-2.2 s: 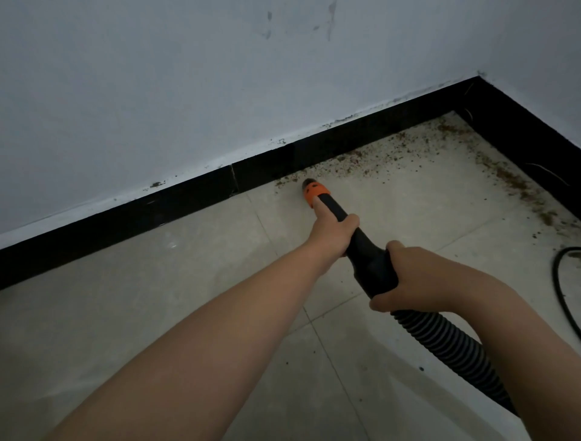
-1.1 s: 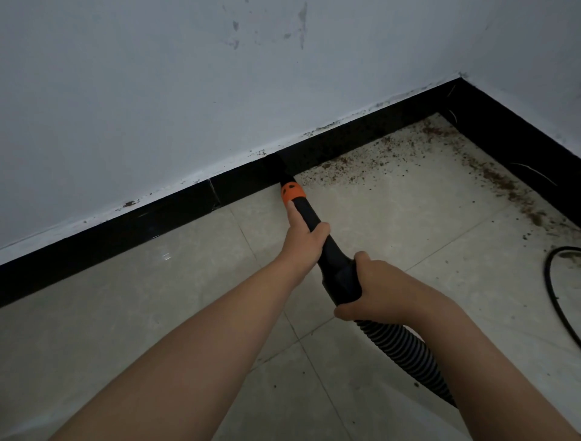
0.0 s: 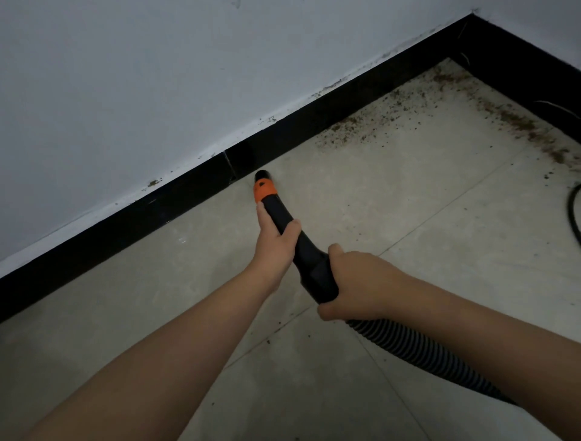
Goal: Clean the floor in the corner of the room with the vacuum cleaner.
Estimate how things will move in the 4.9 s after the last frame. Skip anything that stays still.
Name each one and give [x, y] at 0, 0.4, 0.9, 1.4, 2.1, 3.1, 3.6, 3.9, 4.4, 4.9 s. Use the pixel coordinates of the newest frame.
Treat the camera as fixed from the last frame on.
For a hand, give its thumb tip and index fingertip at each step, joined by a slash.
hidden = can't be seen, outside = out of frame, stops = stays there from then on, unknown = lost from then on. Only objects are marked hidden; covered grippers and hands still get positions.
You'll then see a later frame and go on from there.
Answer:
black vacuum hose handle with orange nozzle: [303, 247] [347, 213] [365, 206] [353, 192] [371, 184] [407, 163] [332, 205] [295, 244] [347, 196] [383, 170]
left hand: [296, 216]/[262, 193] [342, 182]/[304, 162] [357, 177]/[320, 157] [349, 159]/[319, 147] [371, 151]/[340, 136] [412, 133]/[374, 116] [317, 173]/[280, 167] [279, 212]/[251, 208] [338, 161]/[311, 156] [383, 140]/[353, 132]
right hand: [311, 309]/[325, 272] [351, 264]/[370, 239] [355, 250]/[386, 227] [347, 233]/[371, 213] [362, 226]/[382, 209] [394, 199]/[420, 186] [339, 253]/[360, 226] [304, 296]/[325, 261] [348, 239]/[373, 214] [382, 207]/[406, 189]

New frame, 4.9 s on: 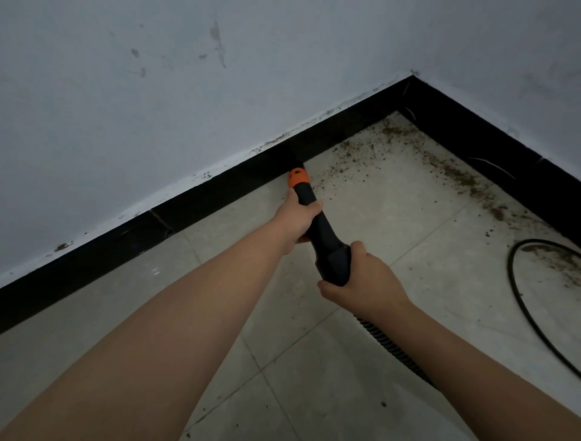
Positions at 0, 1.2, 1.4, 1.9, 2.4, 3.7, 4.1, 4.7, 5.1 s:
black vacuum hose handle with orange nozzle: [321, 233] [318, 262] [324, 274] [332, 251] [347, 248] [354, 222] [386, 243] [345, 273] [351, 233]
left hand: [322, 201]/[296, 188] [309, 221]/[278, 207] [314, 234]/[283, 218] [323, 212]/[294, 201] [334, 210]/[306, 205] [347, 186]/[319, 180] [368, 208]/[337, 206] [327, 232]/[303, 224] [342, 198]/[329, 199]
right hand: [316, 278]/[341, 258] [318, 316]/[344, 290] [324, 329]/[350, 300] [326, 302]/[354, 278] [344, 298]/[369, 273] [350, 266]/[374, 245] [390, 297]/[419, 273] [350, 336]/[378, 303] [350, 284]/[376, 256]

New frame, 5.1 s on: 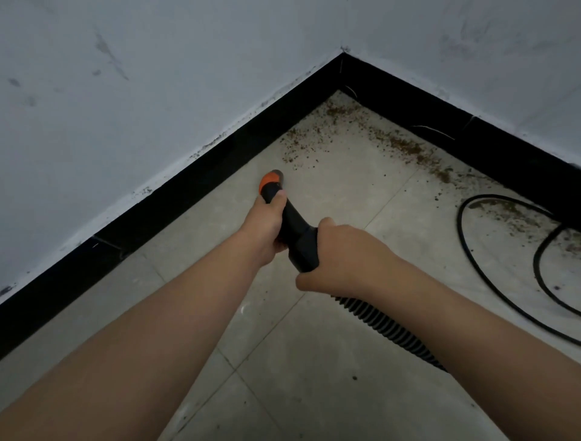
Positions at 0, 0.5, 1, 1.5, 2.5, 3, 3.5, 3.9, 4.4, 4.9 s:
black vacuum hose handle with orange nozzle: [292, 225] [351, 212] [344, 212] [341, 202] [307, 189] [321, 188] [364, 191] [368, 187] [341, 170] [404, 177]
left hand: [282, 191]/[274, 193] [336, 180]/[314, 180] [329, 180]/[297, 177] [326, 168]/[296, 166] [297, 157]/[283, 156] [312, 162]/[288, 157] [356, 165]/[332, 161] [355, 160]/[328, 156] [334, 142]/[311, 138] [388, 149]/[354, 147]
right hand: [292, 275]/[313, 244] [354, 261]/[373, 232] [348, 258]/[366, 231] [337, 245]/[358, 220] [301, 235]/[319, 208] [328, 235]/[342, 206] [373, 240]/[393, 209] [376, 233]/[393, 204] [344, 212]/[360, 187] [412, 223]/[427, 193]

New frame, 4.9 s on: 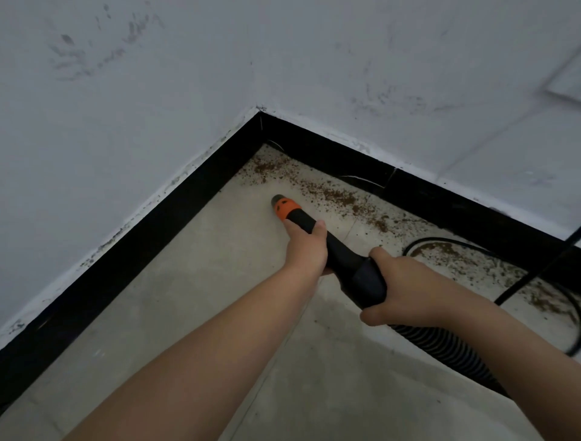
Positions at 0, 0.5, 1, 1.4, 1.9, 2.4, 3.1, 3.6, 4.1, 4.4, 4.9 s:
black vacuum hose handle with orange nozzle: [337, 254] [266, 267] [262, 243] [275, 230] [283, 208] [284, 209] [287, 305] [255, 270] [276, 224] [273, 282] [256, 354]
left hand: [316, 221]/[283, 217] [244, 232]/[219, 226] [251, 209]/[228, 196] [265, 198]/[240, 186] [276, 185]/[252, 172] [279, 185]/[259, 176] [260, 274]/[217, 277] [249, 239]/[217, 231] [274, 200]/[250, 192] [246, 251]/[206, 254] [218, 321]/[173, 333]
right hand: [352, 314]/[362, 274] [272, 330]/[287, 290] [261, 300]/[280, 266] [275, 281]/[292, 251] [277, 254]/[295, 227] [277, 252]/[296, 225] [312, 363]/[309, 316] [264, 334]/[278, 293] [276, 276]/[294, 244] [295, 336]/[294, 293] [298, 418]/[282, 358]

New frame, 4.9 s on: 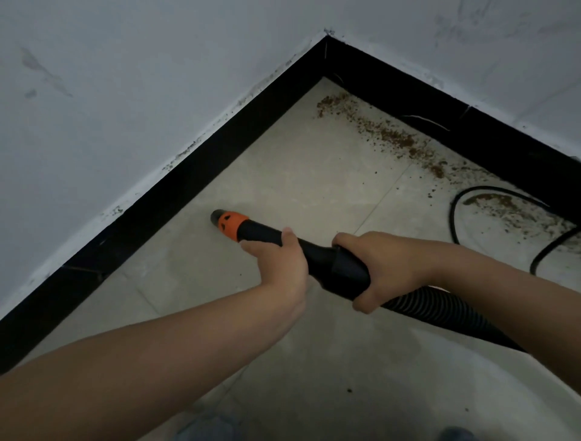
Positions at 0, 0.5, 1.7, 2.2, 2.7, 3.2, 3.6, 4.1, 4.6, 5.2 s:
black vacuum hose handle with orange nozzle: [312, 257] [334, 236] [462, 278] [455, 262] [365, 208] [350, 184] [360, 166] [344, 154] [348, 144] [381, 153]
left hand: [281, 226]/[240, 234] [317, 202]/[287, 192] [435, 232]/[370, 225] [434, 231]/[373, 217] [355, 176]/[321, 170] [333, 159]/[315, 168] [350, 140]/[335, 134] [330, 121]/[321, 123] [341, 117]/[332, 115] [374, 123]/[364, 121]
right hand: [348, 307]/[336, 262] [342, 293]/[356, 252] [511, 360]/[482, 304] [498, 331]/[482, 289] [373, 259]/[382, 227] [385, 230]/[382, 202] [368, 216]/[384, 188] [342, 199]/[363, 170] [341, 189]/[364, 164] [375, 199]/[398, 175]

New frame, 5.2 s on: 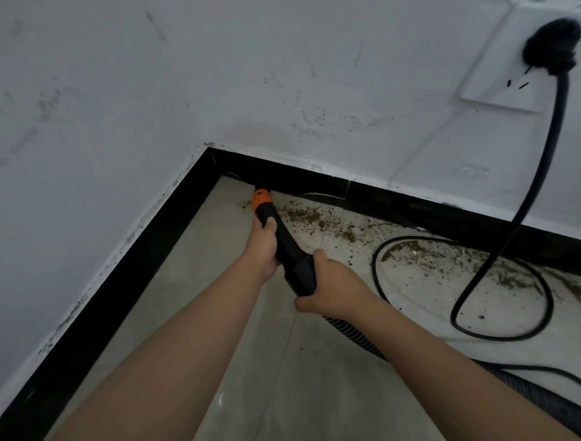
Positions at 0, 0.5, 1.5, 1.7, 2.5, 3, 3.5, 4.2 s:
black vacuum hose handle with orange nozzle: [286, 246] [304, 254] [323, 261] [319, 260] [350, 274] [378, 281] [381, 282] [330, 262]
left hand: [272, 219]/[265, 214] [291, 225]/[284, 220] [308, 232]/[299, 226] [305, 230]/[294, 225] [333, 241]/[318, 236] [357, 246]/[343, 239] [358, 248]/[341, 240] [312, 230]/[298, 225]
right hand: [292, 301]/[306, 269] [309, 310]/[326, 278] [331, 318]/[350, 285] [326, 317]/[346, 285] [358, 334]/[376, 301] [385, 345]/[407, 311] [390, 346]/[409, 311] [332, 319]/[351, 286]

